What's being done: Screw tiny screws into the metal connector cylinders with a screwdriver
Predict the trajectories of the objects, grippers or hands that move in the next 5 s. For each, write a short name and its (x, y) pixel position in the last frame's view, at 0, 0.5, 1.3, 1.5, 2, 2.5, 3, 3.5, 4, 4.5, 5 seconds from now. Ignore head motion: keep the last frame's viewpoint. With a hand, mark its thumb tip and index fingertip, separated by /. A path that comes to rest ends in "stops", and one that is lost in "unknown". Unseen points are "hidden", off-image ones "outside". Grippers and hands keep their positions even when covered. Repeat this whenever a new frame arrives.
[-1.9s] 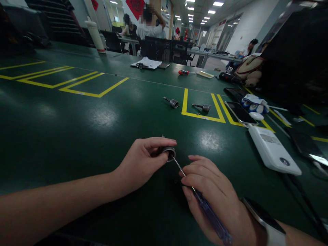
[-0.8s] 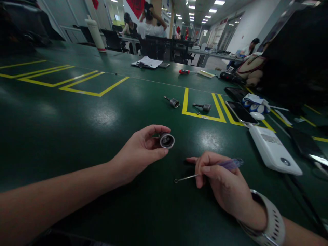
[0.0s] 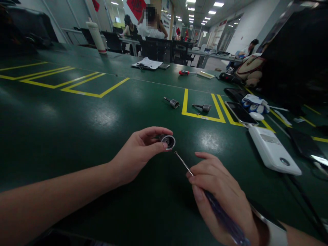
metal connector cylinder: (167, 142) (171, 152) (165, 140) (162, 131) (160, 114) (160, 121) (160, 122) (160, 123) (161, 122) (160, 122) (162, 127)
purple-handled screwdriver: (210, 197) (202, 193) (204, 179) (204, 159) (186, 127) (184, 132) (180, 129) stops
left hand: (171, 145)/(173, 134) (174, 154)/(179, 144) (170, 151)/(173, 135) (165, 138)/(168, 124) (167, 119)/(161, 112) (169, 123)/(162, 123) (169, 124)/(163, 125) (168, 122)/(162, 125) (166, 121)/(162, 124) (168, 122)/(162, 124) (165, 126)/(164, 129)
right hand: (196, 185)/(188, 187) (190, 182)/(179, 182) (192, 173)/(184, 171) (189, 155)/(185, 158) (176, 124)/(177, 124) (177, 129)/(170, 131) (181, 125)/(175, 128) (179, 127)/(172, 128) (178, 127)/(171, 128) (181, 124)/(176, 127) (183, 126)/(178, 128)

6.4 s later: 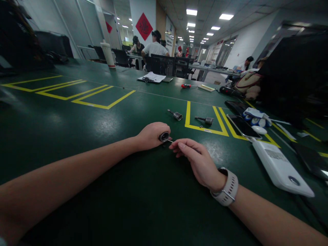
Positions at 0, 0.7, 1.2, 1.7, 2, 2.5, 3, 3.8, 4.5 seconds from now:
left hand: (172, 139)/(166, 139) (167, 138)/(167, 140) stops
right hand: (179, 144)/(172, 145) (185, 140)/(178, 143) (184, 140)/(176, 144) (186, 139)/(179, 142) (184, 140)/(177, 143) (186, 140)/(177, 143) (187, 140)/(180, 142) (190, 141)/(184, 146) (183, 142)/(174, 144)

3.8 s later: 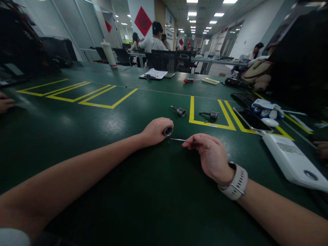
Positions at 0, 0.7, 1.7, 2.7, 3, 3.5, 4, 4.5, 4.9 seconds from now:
metal connector cylinder: (168, 131) (168, 133) (167, 132) (168, 135) (168, 135) (168, 130) (168, 130) (168, 130) (166, 124)
left hand: (170, 131)/(169, 133) (170, 133)/(170, 134) (175, 133)/(170, 135) (170, 134)/(171, 137) (169, 133)/(170, 136) (168, 130)/(168, 133) (168, 130)/(168, 132) (168, 130)/(168, 132) (172, 128)/(166, 126)
right hand: (194, 137)/(188, 142) (188, 137)/(179, 139) (190, 133)/(183, 137) (191, 134)/(186, 137) (193, 134)/(188, 138) (191, 136)/(187, 142) (188, 136)/(182, 144) (187, 137)/(182, 146) (180, 143)/(176, 139)

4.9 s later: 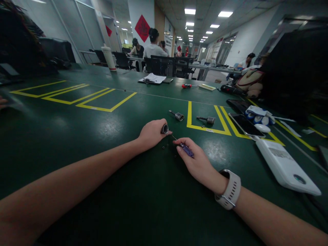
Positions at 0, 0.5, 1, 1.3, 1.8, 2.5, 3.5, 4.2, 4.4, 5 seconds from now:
metal connector cylinder: (165, 128) (157, 119) (171, 145) (180, 162) (183, 167) (184, 169) (179, 168) (182, 163) (183, 164) (187, 174)
purple-handled screwdriver: (183, 147) (168, 161) (212, 211) (233, 180) (234, 189) (224, 230) (244, 201) (238, 210) (228, 216) (227, 228)
tiny ring-shaped screw: hidden hidden hidden (198, 194) (200, 193) (187, 174) hidden hidden hidden hidden
tiny ring-shaped screw: hidden hidden hidden (195, 196) (195, 196) (195, 196) (195, 196) (197, 195) (195, 178) hidden
left hand: (171, 133)/(165, 130) (168, 120)/(160, 119) (187, 150)/(181, 142) (187, 170)/(189, 153) (185, 176)/(190, 157) (187, 179)/(191, 160) (184, 168)/(186, 158) (187, 173)/(186, 155) (187, 173)/(189, 155) (190, 179)/(196, 168)
right hand: (179, 148)/(175, 144) (167, 167)/(158, 163) (207, 215)/(194, 216) (225, 176)/(219, 185) (220, 188)/(218, 202) (209, 226)/(200, 217) (229, 198)/(221, 208) (219, 201)/(217, 215) (214, 210)/(210, 217) (211, 216)/(203, 214)

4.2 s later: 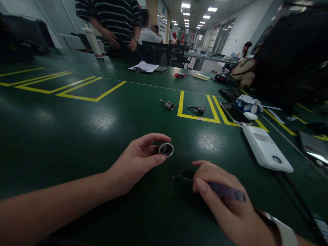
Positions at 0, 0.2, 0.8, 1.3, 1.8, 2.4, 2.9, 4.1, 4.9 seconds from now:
metal connector cylinder: (165, 149) (166, 149) (169, 159) (167, 160) (167, 159) (167, 160) (165, 144) (169, 156) (168, 159)
purple-handled screwdriver: (214, 187) (204, 194) (201, 203) (198, 212) (197, 213) (195, 216) (209, 172) (205, 203) (200, 203)
tiny ring-shaped screw: (178, 177) (177, 163) hidden hidden hidden hidden hidden hidden hidden
left hand: (170, 157)/(170, 141) (169, 158)/(173, 141) (172, 163)/(178, 153) (170, 160)/(177, 156) (170, 160)/(176, 154) (170, 160)/(177, 156) (169, 153)/(167, 135) (171, 160)/(177, 148) (170, 158)/(178, 151)
right hand: (197, 181)/(195, 193) (193, 189)/(188, 195) (188, 194)/(180, 193) (184, 200)/(177, 198) (184, 198)/(177, 196) (185, 198)/(176, 197) (200, 165)/(195, 179) (190, 198)/(182, 191) (187, 196)/(176, 189)

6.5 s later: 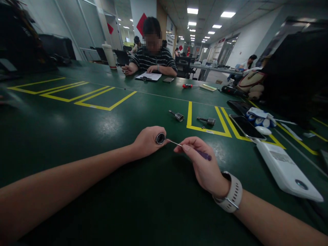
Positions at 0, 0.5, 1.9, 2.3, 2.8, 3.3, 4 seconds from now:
metal connector cylinder: (160, 139) (158, 141) (159, 143) (160, 143) (161, 146) stops
purple-handled screwdriver: (192, 150) (186, 149) (186, 151) (186, 153) (186, 153) (182, 152) (182, 152)
left hand: (169, 141)/(162, 142) (170, 142)/(161, 144) (165, 142)/(162, 146) (164, 142)/(162, 146) (163, 144)/(163, 148) (163, 146)/(163, 150) (165, 147)/(163, 151)
right hand: (182, 147)/(179, 145) (178, 147)/(173, 149) (180, 147)/(176, 150) (179, 148)/(173, 152) (179, 147)/(175, 151) (184, 145)/(181, 150) (182, 146)/(180, 151)

